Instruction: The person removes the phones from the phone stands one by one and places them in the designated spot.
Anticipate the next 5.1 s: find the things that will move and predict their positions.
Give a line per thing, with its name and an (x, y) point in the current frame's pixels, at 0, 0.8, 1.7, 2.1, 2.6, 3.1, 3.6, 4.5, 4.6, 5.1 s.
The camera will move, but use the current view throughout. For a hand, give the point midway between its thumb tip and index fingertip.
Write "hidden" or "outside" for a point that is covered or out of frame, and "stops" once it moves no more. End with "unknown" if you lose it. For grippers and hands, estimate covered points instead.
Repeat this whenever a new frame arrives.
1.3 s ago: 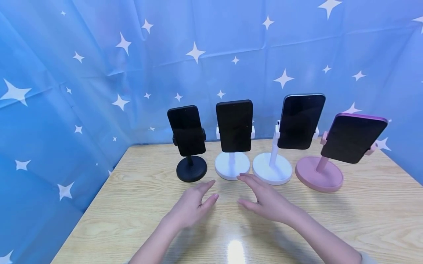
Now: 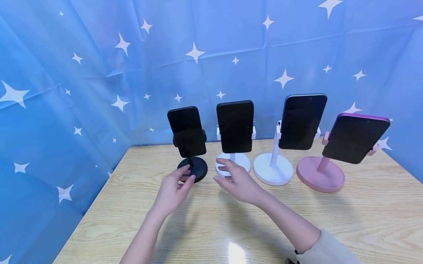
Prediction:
black phone stand: (191, 161) (191, 161) (190, 163) (191, 165) (191, 169) (196, 175) (202, 184) (223, 200) (226, 201) (241, 208)
slim black smartphone: (187, 132) (187, 132) (186, 133) (185, 139) (188, 146) (190, 149) (196, 154) (228, 163) (232, 164) (253, 168)
left hand: (197, 172) (177, 145) (181, 141) (183, 147) (184, 155) (186, 160) (191, 167) (219, 176) (222, 177) (240, 181)
right hand: (220, 168) (210, 141) (207, 134) (207, 141) (208, 148) (212, 152) (219, 159) (252, 169) (256, 170) (278, 174)

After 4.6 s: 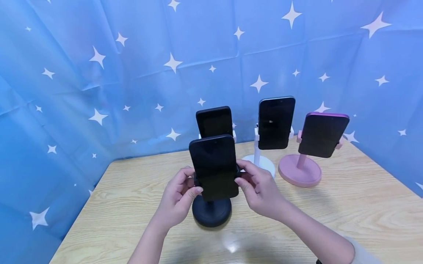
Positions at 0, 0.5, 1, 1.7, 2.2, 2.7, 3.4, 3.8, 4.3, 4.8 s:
black phone stand: (211, 205) (226, 209) (235, 212) (234, 216) (234, 217) (233, 217) (230, 213) stops
slim black smartphone: (215, 168) (234, 169) (245, 174) (250, 183) stops
left hand: (206, 181) (223, 184) (235, 188) (238, 196) (237, 198) (235, 184) (248, 193) (244, 194) stops
right hand: (237, 171) (258, 173) (272, 180) (276, 189) (275, 189) (278, 172) (228, 163) (233, 163) stops

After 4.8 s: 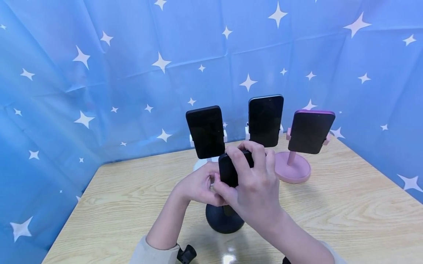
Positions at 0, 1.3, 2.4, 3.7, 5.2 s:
black phone stand: (223, 210) (224, 210) (224, 204) (227, 200) (173, 175)
slim black smartphone: (239, 181) (237, 182) (244, 189) (282, 205) (283, 233)
left hand: (235, 195) (237, 195) (242, 189) (242, 184) (176, 147)
right hand: (227, 162) (230, 165) (231, 176) (270, 198) (266, 207)

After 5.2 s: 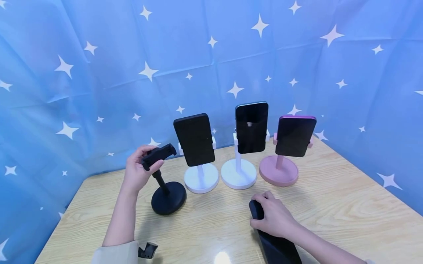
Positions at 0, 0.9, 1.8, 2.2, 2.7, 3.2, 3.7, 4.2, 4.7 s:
black phone stand: (163, 183) (161, 178) (159, 177) stops
slim black smartphone: (274, 235) (269, 232) (266, 232) (265, 231) stops
left hand: (165, 155) (165, 153) (160, 154) (158, 154) (157, 154) (155, 161) (181, 173) (187, 153) (187, 144)
right hand: (257, 211) (253, 210) (252, 210) (250, 209) (250, 210) (249, 211) (241, 204) (222, 162) (219, 141)

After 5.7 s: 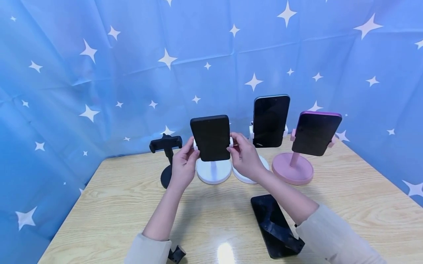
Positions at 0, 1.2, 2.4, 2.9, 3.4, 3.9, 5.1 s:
white phone stand: (213, 166) (222, 203) (226, 211) (225, 211) (220, 211) stops
smartphone in thick black case: (211, 138) (228, 165) (235, 179) stops
left hand: (201, 143) (214, 175) (221, 189) (224, 179) (230, 181) (227, 189) (225, 190)
right hand: (233, 142) (252, 173) (258, 186) (260, 158) (213, 161) (221, 168) (224, 167)

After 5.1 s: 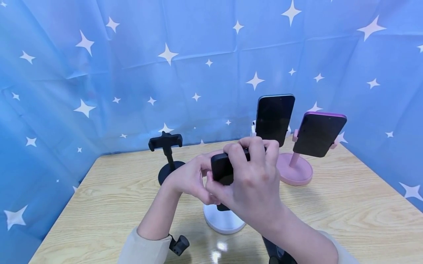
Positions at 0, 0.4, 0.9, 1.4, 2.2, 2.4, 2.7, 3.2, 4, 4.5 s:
white phone stand: (223, 213) (223, 213) (222, 215) (219, 218) (213, 210) (214, 210) (214, 211) (226, 200) (213, 177) (209, 163)
smartphone in thick black case: (237, 180) (236, 180) (236, 181) (234, 185) (234, 193) (234, 196) (234, 200) (264, 207) (314, 223) (312, 222)
left hand: (227, 191) (227, 191) (229, 192) (230, 194) (237, 184) (239, 182) (238, 180) (240, 182) (227, 152) (221, 140)

